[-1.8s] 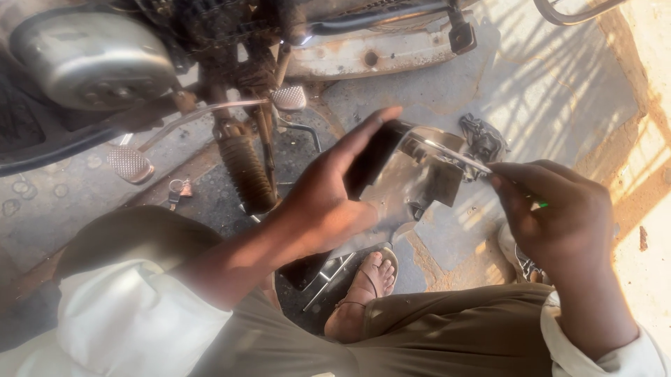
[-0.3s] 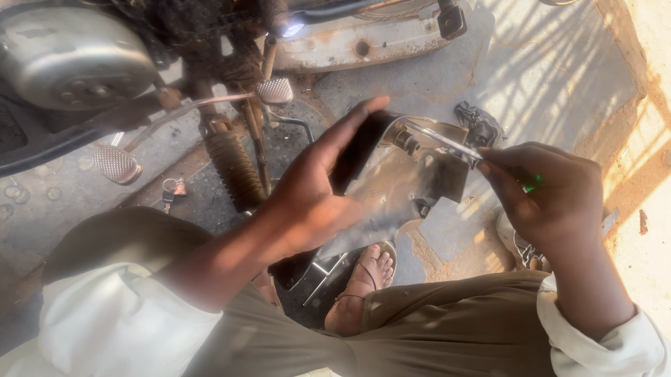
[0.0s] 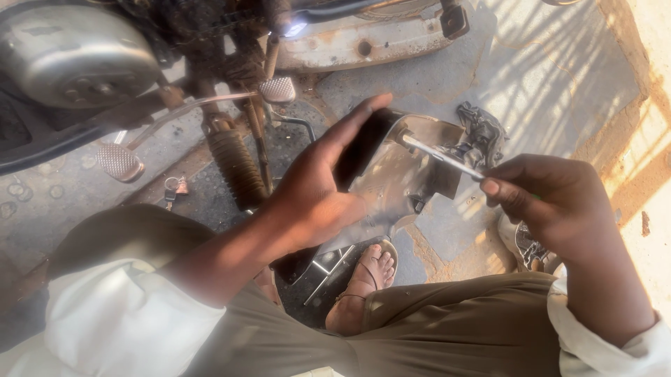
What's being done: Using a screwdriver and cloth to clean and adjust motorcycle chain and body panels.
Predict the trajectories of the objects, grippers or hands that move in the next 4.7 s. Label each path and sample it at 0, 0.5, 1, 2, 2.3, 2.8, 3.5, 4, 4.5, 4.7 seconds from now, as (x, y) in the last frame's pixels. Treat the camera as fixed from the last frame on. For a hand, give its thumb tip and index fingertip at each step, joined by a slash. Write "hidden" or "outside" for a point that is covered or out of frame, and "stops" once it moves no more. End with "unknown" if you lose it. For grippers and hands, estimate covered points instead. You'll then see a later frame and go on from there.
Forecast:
black motorcycle side panel: (386, 188) (387, 209) (396, 209) (422, 200) (430, 229) (420, 245) (410, 246) (410, 247) (406, 254) (404, 251)
green-handled screwdriver: (477, 176) (471, 151) (484, 164) (499, 150) (518, 148) (511, 162) (501, 169) (488, 177) (482, 194) (479, 192)
left hand: (379, 202)/(385, 103) (360, 210)/(377, 108) (354, 210)/(387, 108) (333, 183)/(362, 106) (339, 186)/(369, 118) (332, 188)/(380, 117) (331, 179)/(369, 122) (343, 170)/(370, 124) (344, 169)/(370, 135) (342, 168)/(365, 132)
right hand: (487, 187)/(484, 184) (491, 150)/(493, 151) (501, 167)/(506, 158) (521, 166)/(514, 156) (542, 160)/(540, 152) (530, 173)/(529, 170) (516, 180)/(506, 165) (508, 195)/(499, 187) (500, 217)/(495, 204) (494, 210)/(491, 202)

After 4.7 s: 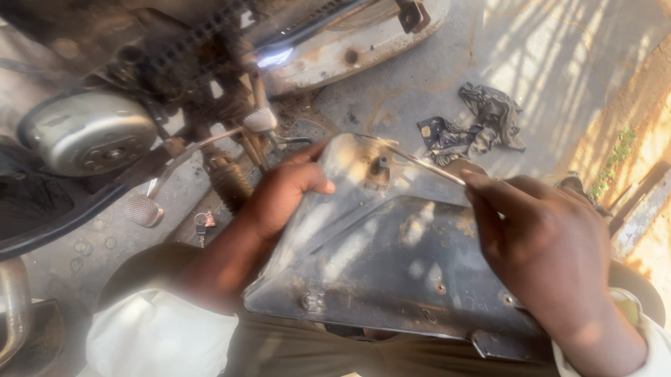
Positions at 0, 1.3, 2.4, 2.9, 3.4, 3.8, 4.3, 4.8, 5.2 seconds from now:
black motorcycle side panel: (404, 251) (398, 251) (398, 246) (403, 241) (397, 235) (395, 239) (388, 257) stops
green-handled screwdriver: (457, 180) (569, 191) (606, 190) (570, 159) (539, 170) (543, 150) (473, 141) (451, 126) (451, 124)
left hand: (323, 182)/(346, 141) (325, 185)/(350, 146) (327, 197)/(344, 138) (323, 199)/(347, 131) (316, 199)/(346, 131) (320, 198)/(338, 124) (336, 198)/(354, 131) (339, 198)/(343, 132) (338, 198)/(340, 134)
right hand: (475, 196)/(472, 188) (601, 182)/(582, 198) (509, 189)/(501, 181) (461, 175)/(455, 168) (425, 168)/(421, 159) (419, 147)/(415, 133) (373, 152)/(370, 139) (360, 156)/(360, 142) (373, 157)/(371, 147)

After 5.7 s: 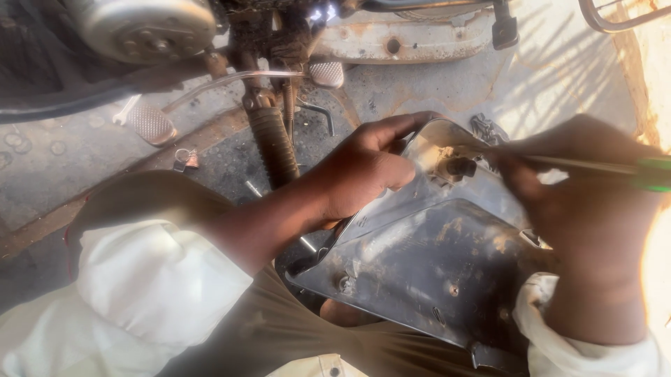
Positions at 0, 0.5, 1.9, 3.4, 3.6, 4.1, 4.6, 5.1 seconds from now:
black motorcycle side panel: (425, 251) (435, 255) (448, 254) (440, 247) (434, 249) (430, 251) stops
green-handled screwdriver: (619, 169) (651, 198) outside (655, 214) (616, 235) (615, 204) (589, 192) (577, 228)
left hand: (403, 184)/(427, 121) (414, 179)/(430, 121) (403, 184)/(469, 126) (404, 194)/(467, 120) (404, 195)/(464, 125) (402, 191)/(464, 122) (399, 188)/(454, 118) (400, 185)/(447, 119)
right hand: (498, 153)/(515, 152) (519, 161)/(534, 162) (540, 164)/(559, 171) (533, 170)/(531, 158) (513, 168)/(515, 158) (486, 170)/(492, 156) (474, 154)/(479, 144) (470, 166)/(470, 156)

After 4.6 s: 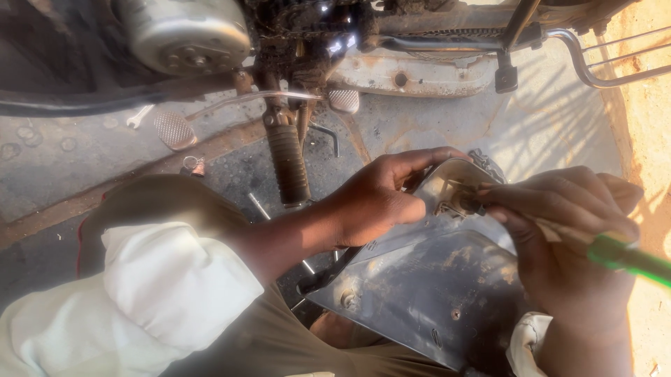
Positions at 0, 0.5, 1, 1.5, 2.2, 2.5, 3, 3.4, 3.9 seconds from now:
black motorcycle side panel: (435, 278) (433, 278) (435, 277) (441, 277) (446, 279) (447, 272) (447, 275) (447, 269) (447, 275)
green-handled screwdriver: (592, 244) (581, 275) (629, 246) (645, 231) outside (649, 289) (621, 289) (670, 254) (638, 279)
right hand: (491, 196)/(497, 188) (487, 206)/(489, 198) (522, 213)/(528, 192) (529, 205)/(538, 199) (556, 205)/(564, 194) (539, 213)/(552, 200) (542, 208)/(547, 205) (545, 204)/(545, 208) (550, 202)/(553, 199)

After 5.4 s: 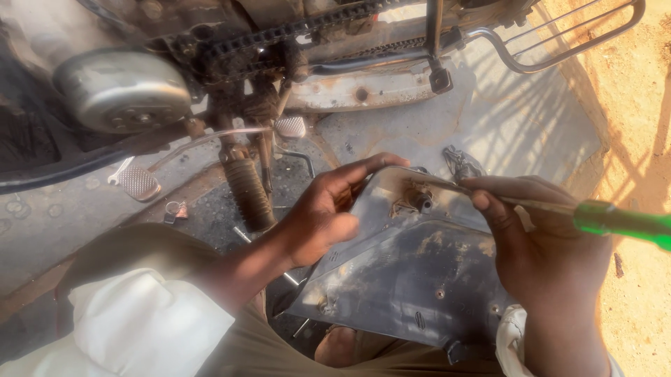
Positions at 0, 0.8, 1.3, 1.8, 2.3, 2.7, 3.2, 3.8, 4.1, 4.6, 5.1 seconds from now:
black motorcycle side panel: (404, 267) (398, 271) (399, 270) (399, 271) (397, 271) (402, 272) (402, 273) (390, 271) stops
green-handled screwdriver: (577, 214) (516, 260) (529, 266) (524, 250) (526, 239) (552, 246) (546, 255) (517, 247) (538, 254) (548, 256) (532, 264)
right hand: (473, 195)/(472, 187) (447, 204)/(447, 191) (446, 199)/(446, 193) (442, 201)/(446, 187) (447, 198)/(452, 186) (450, 198)/(454, 188) (449, 199)/(453, 189) (440, 201)/(443, 187) (433, 203)/(435, 190) (435, 197)/(438, 189) (427, 197)/(428, 186)

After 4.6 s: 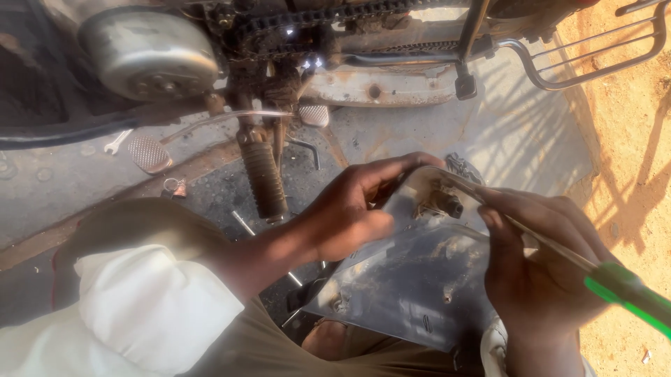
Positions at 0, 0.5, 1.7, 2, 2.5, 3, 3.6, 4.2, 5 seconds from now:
green-handled screwdriver: (596, 274) (582, 281) (585, 287) (579, 292) (606, 268) (614, 287) (573, 269) (576, 271) (563, 257)
left hand: (379, 229)/(428, 164) (377, 227)/(428, 165) (407, 221)/(433, 170) (405, 223)/(435, 167) (392, 227)/(433, 169) (399, 229)/(435, 169) (404, 227)/(440, 169) (395, 228)/(437, 168) (386, 226)/(436, 171)
right hand: (474, 200)/(481, 192) (468, 199)/(475, 188) (486, 216)/(501, 204) (481, 212)/(495, 200) (487, 206)/(500, 192) (488, 211)/(502, 197) (486, 206)/(501, 193) (494, 211)/(506, 206) (488, 212)/(505, 204)

